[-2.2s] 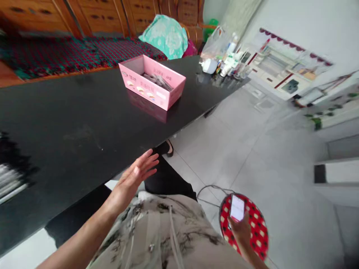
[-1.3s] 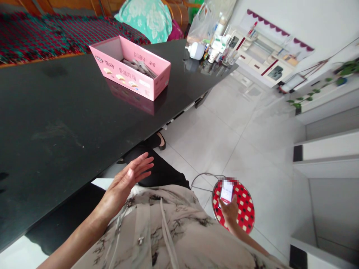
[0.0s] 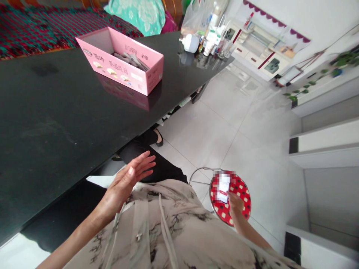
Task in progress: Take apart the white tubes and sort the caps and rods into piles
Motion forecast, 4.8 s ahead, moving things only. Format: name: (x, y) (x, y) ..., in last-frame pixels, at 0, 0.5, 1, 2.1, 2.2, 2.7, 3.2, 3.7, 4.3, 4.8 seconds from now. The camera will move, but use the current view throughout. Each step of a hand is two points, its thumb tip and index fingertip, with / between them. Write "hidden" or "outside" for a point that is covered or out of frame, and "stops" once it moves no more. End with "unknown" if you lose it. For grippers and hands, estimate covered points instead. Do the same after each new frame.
right hand: (229, 191)/(228, 195) (229, 191)/(228, 195) (228, 187)/(225, 187) (144, 176)/(145, 176) (144, 176)/(144, 176) (144, 177)/(143, 176) (129, 166)/(128, 168) (112, 149)/(111, 150) (82, 136)/(81, 136) (61, 136)/(61, 137)

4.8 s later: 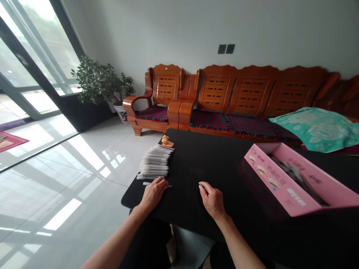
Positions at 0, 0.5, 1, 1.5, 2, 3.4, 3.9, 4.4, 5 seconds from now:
translucent white tube: (157, 185) (195, 171) (202, 170) (203, 171) (202, 166) (200, 158) stops
left hand: (167, 185)/(169, 186) (200, 163)/(201, 162) (199, 161)/(199, 161) (200, 163)/(200, 163) (197, 161)/(197, 160) (205, 167)/(206, 167) stops
right hand: (202, 186)/(199, 184) (211, 171)/(207, 170) (203, 175)/(202, 175) (208, 172)/(203, 173) (209, 173)/(206, 172) (208, 172)/(203, 176) stops

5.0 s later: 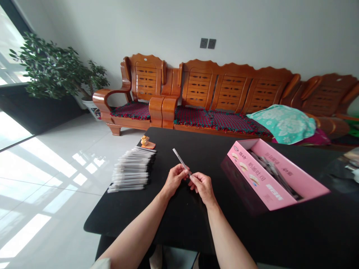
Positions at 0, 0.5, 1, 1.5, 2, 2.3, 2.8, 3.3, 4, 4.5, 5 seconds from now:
translucent white tube: (182, 162) (181, 162) (181, 161) (181, 161) (181, 161) (181, 161) (175, 159) (170, 158) (171, 159) (161, 157) (175, 159)
thin refill rod: hidden hidden hidden hidden hidden hidden (186, 174) (187, 175) (188, 176) (187, 169) (194, 169)
left hand: (189, 170)/(189, 170) (188, 170)/(189, 170) (188, 170)/(189, 170) (188, 170)/(188, 170) (188, 170)/(188, 170) (188, 170)/(188, 170) (182, 166)/(182, 166) (178, 163)/(177, 164) (179, 164)/(178, 164) (170, 160)/(170, 161) (182, 167)/(182, 165)
right hand: (191, 176)/(190, 179) (191, 176)/(189, 179) (190, 177)/(190, 180) (191, 176)/(190, 179) (191, 176)/(189, 180) (191, 176)/(189, 180) (190, 178)/(190, 182) (192, 179)/(192, 181) (190, 179)/(189, 176) (196, 179)/(195, 183) (200, 177)/(201, 178)

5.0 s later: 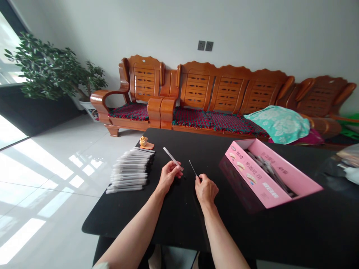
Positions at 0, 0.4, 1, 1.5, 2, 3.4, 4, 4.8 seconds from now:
translucent white tube: (173, 159) (182, 163) (187, 176) (186, 177) (186, 179) (224, 171) (232, 174) (232, 174)
small white cap: hidden hidden hidden hidden (179, 169) (172, 167) stops
left hand: (181, 166)/(181, 165) (187, 172)/(189, 170) (182, 166)/(186, 168) (181, 166)/(184, 170) (180, 165)/(183, 170) (174, 166)/(174, 166) (174, 167)/(173, 160) (167, 166)/(169, 161)
right hand: (199, 176)/(199, 178) (190, 178)/(186, 178) (188, 177)/(184, 180) (187, 177)/(183, 183) (187, 176)/(181, 183) (224, 173)/(225, 175) (198, 175)/(200, 178) (195, 174)/(197, 179)

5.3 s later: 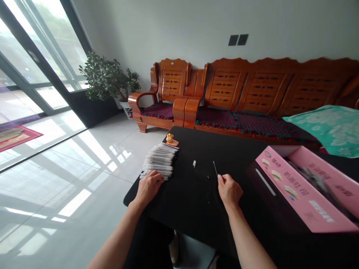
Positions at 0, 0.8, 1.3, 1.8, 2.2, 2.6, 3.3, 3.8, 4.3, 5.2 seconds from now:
translucent white tube: (154, 179) (185, 170) (201, 165) (197, 166) stops
left hand: (163, 179)/(164, 180) (198, 177)/(201, 178) (201, 168)/(201, 169) (199, 166)/(201, 169) (199, 165)/(200, 169) stops
right hand: (220, 176)/(222, 180) (210, 174)/(206, 183) (214, 175)/(211, 180) (208, 178)/(206, 183) (208, 178)/(205, 183) (207, 179)/(206, 182) (206, 180)/(206, 183) (205, 181)/(206, 182) (205, 181)/(204, 184) (207, 181)/(204, 179)

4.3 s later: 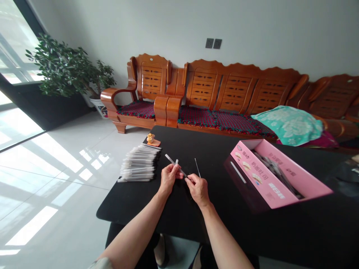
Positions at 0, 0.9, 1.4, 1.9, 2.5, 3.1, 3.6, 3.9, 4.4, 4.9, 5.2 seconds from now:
translucent white tube: (177, 166) (176, 166) (167, 161) (183, 168) (187, 186) (187, 182) (197, 179) (229, 174) (239, 176) stops
small white cap: hidden hidden hidden hidden hidden (182, 171) (174, 168) (178, 171) (179, 168) stops
left hand: (179, 164)/(180, 168) (178, 164)/(179, 167) (170, 161)/(172, 162) (185, 169)/(187, 168) (181, 166)/(185, 168) (182, 168)/(184, 170) (178, 165)/(180, 166) (183, 172)/(182, 170) (182, 172)/(182, 164) (162, 173)/(165, 169) (143, 172)/(146, 165)
right hand: (187, 178)/(186, 182) (188, 178)/(186, 177) (209, 178)/(207, 182) (199, 176)/(197, 175) (187, 178)/(180, 184) (187, 179)/(183, 186) (200, 182)/(197, 183) (230, 176)/(230, 178) (222, 175)/(220, 174) (197, 178)/(196, 180) (198, 178)/(197, 180)

